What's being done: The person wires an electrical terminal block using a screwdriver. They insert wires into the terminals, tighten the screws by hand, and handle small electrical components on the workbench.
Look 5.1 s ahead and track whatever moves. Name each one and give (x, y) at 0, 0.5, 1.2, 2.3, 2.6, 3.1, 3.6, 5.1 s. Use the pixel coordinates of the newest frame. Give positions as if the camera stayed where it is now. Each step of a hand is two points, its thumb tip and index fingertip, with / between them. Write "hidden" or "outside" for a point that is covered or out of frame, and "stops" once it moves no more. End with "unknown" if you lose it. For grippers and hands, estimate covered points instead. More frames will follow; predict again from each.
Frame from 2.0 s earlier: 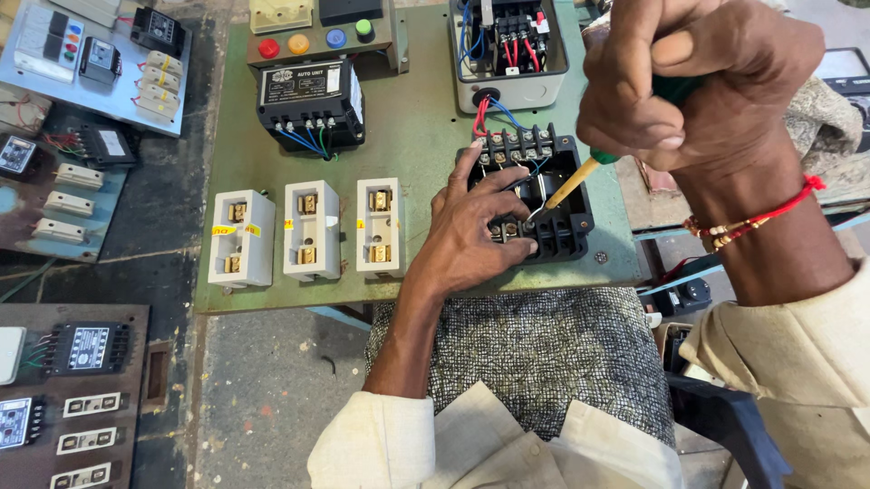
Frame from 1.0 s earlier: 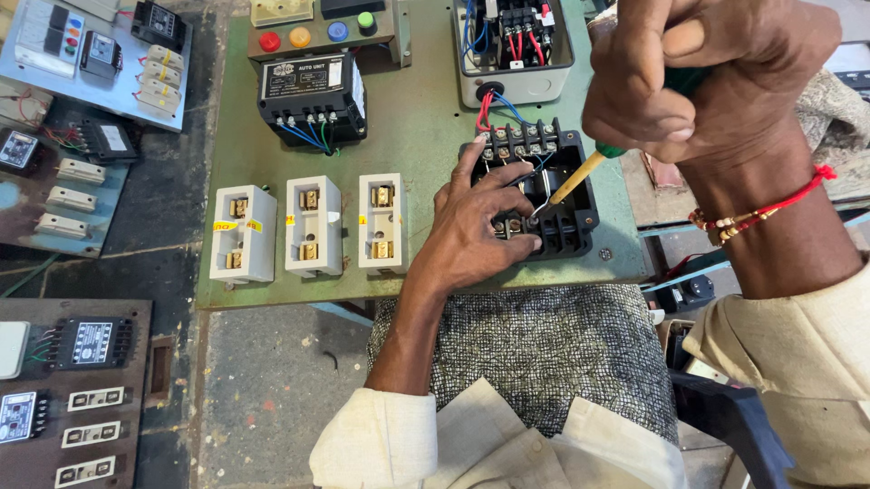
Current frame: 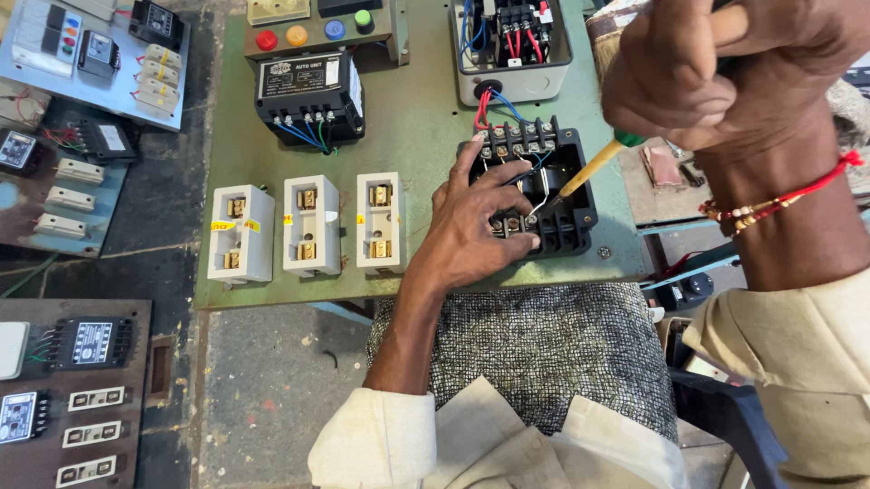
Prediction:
green-handled screwdriver with yellow shaft: (625, 139) (605, 144) (596, 153) (617, 146) (591, 152) (591, 150) (596, 156) (599, 165)
right hand: (728, 17)/(703, 81) (680, 43)/(675, 93) (648, 58)/(657, 103) (624, 107)/(648, 21) (583, 118)/(600, 24) (588, 113)/(616, 37) (590, 128)/(617, 36) (615, 155)/(606, 90)

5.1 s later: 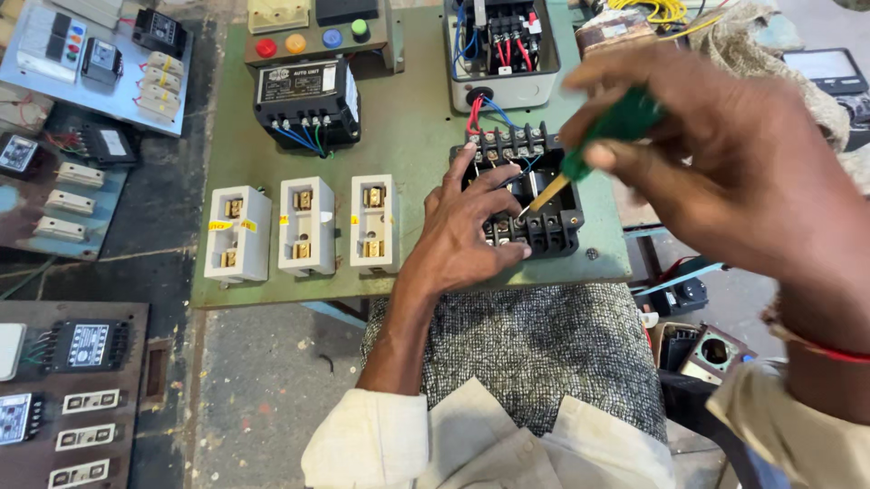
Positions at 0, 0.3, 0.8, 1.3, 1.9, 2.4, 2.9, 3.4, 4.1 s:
green-handled screwdriver with yellow shaft: (578, 163) (577, 157) (578, 152) (594, 152) (590, 155) (584, 172) (592, 157) (568, 172) (591, 149)
right hand: (593, 153)/(583, 92) (578, 115)/(607, 45) (567, 118)/(598, 46) (599, 127)/(621, 58) (608, 142)/(615, 69) (583, 134)/(620, 71) (597, 126)/(620, 72) (567, 156)/(592, 109) (601, 117)/(622, 65)

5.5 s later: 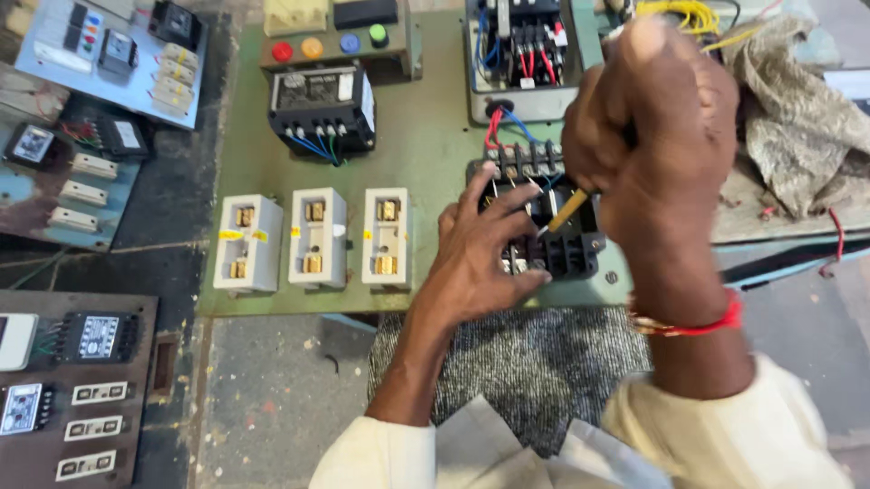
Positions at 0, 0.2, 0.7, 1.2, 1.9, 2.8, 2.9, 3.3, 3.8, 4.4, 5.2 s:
green-handled screwdriver with yellow shaft: (578, 198) (575, 206) (594, 189) (653, 131) (588, 173) (643, 112) (640, 117) (619, 134) (592, 156) (590, 161) (553, 224)
left hand: (538, 287)/(530, 249) (541, 290)/(531, 247) (553, 277)/(538, 227) (593, 194)/(610, 197) (606, 203)/(599, 186) (618, 212)/(627, 194) (623, 221)/(625, 199) (603, 228)/(615, 225) (541, 231)/(546, 214) (539, 235)/(546, 222) (548, 249)/(547, 235)
right hand: (647, 38)/(627, 131) (663, 90)/(677, 144) (711, 15)/(659, 118) (662, 82)/(654, 141) (609, 46)/(602, 131) (651, 102)/(651, 156) (632, 104)/(651, 156) (612, 60)/(620, 155) outside/(643, 76) (680, 3)/(638, 83) (620, 83)/(630, 178)

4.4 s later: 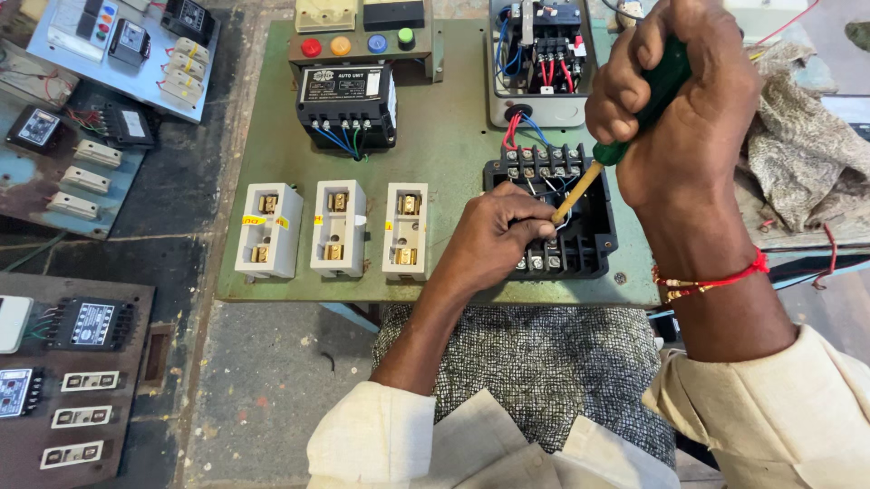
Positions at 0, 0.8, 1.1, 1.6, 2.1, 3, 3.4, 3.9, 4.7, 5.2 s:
green-handled screwdriver with yellow shaft: (609, 152) (577, 204) (564, 203) (558, 213) (606, 166) (587, 179) (558, 197) (543, 202) (550, 198) (597, 245)
left hand: (550, 229)/(557, 216) (559, 241)/(558, 228) (550, 234)/(550, 229) (546, 238)/(546, 227) (544, 236)/(549, 219) (534, 235)/(547, 227) (535, 238)/(537, 222) (543, 237)/(541, 226) (549, 244)/(537, 228) (544, 203)/(488, 152)
right hand: (703, 7)/(660, 80) (650, 72)/(651, 164) (593, 98)/(623, 156) (627, 59)/(622, 162) (730, 9)/(672, 96) (679, 71)/(632, 118) (571, 112)/(564, 176) (574, 76)/(574, 174) (540, 77)/(554, 138) (606, 186)/(617, 154)

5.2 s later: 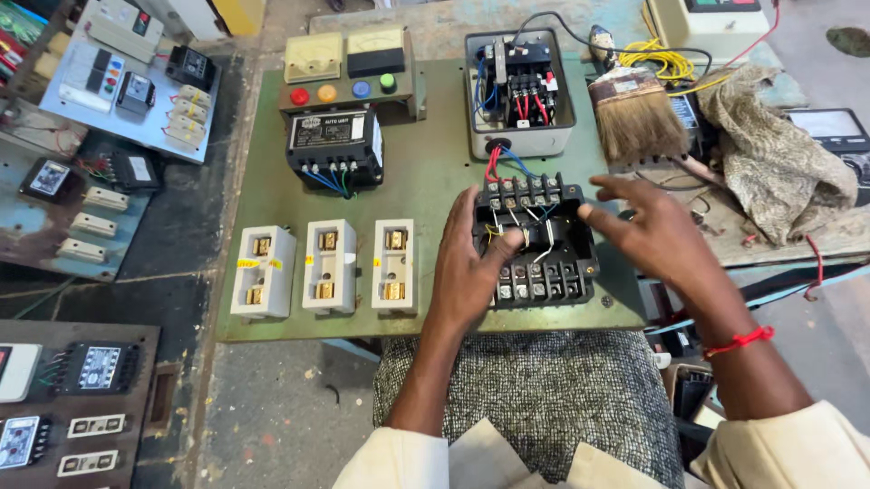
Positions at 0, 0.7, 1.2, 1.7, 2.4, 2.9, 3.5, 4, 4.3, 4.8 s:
green-handled screwdriver with yellow shaft: (574, 271) (625, 307) (621, 292) hidden hidden (593, 239) (599, 226) (713, 147) (681, 152) (642, 146)
left hand: (522, 233)/(469, 185) (500, 209)/(477, 206) (497, 204)/(481, 196) (490, 209)/(489, 190) (519, 223)/(515, 177) (496, 225)/(483, 181) (501, 229)/(488, 182) (532, 218)/(535, 185) (520, 234)/(520, 185) (523, 242)/(533, 203)
right hand: (583, 213)/(593, 180) (578, 230)/(585, 187) (571, 216)/(577, 178) (574, 179)/(571, 161) (562, 215)/(560, 184) (565, 235)/(556, 214) (573, 223)/(562, 203) (794, 76)/(777, 95) (798, 60)/(770, 82) (759, 60)/(716, 84)

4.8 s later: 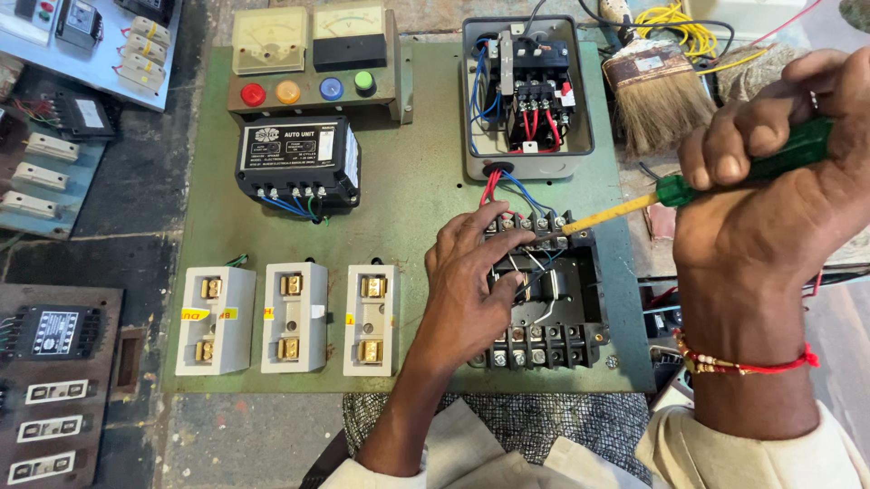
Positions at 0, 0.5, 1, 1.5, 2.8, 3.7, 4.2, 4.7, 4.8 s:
green-handled screwdriver with yellow shaft: (673, 192) (643, 199) (589, 207) (585, 186) (589, 187) (635, 165) (629, 155) (698, 153) (694, 148)
left hand: (515, 286)/(529, 241) (513, 287)/(529, 242) (511, 281)/(522, 230) (508, 268)/(514, 220) (535, 224)/(564, 211) (499, 218)/(516, 191) (491, 234)/(514, 192) (495, 250)/(506, 226) (497, 255)/(511, 225)
right hand: (857, 103)/(787, 126) (832, 120)/(742, 164) (745, 98)/(676, 184) (679, 75)/(648, 162) (717, 4)/(596, 136) (833, 40)/(724, 134) (811, 56)/(706, 95) outside/(803, 69) outside/(800, 76)

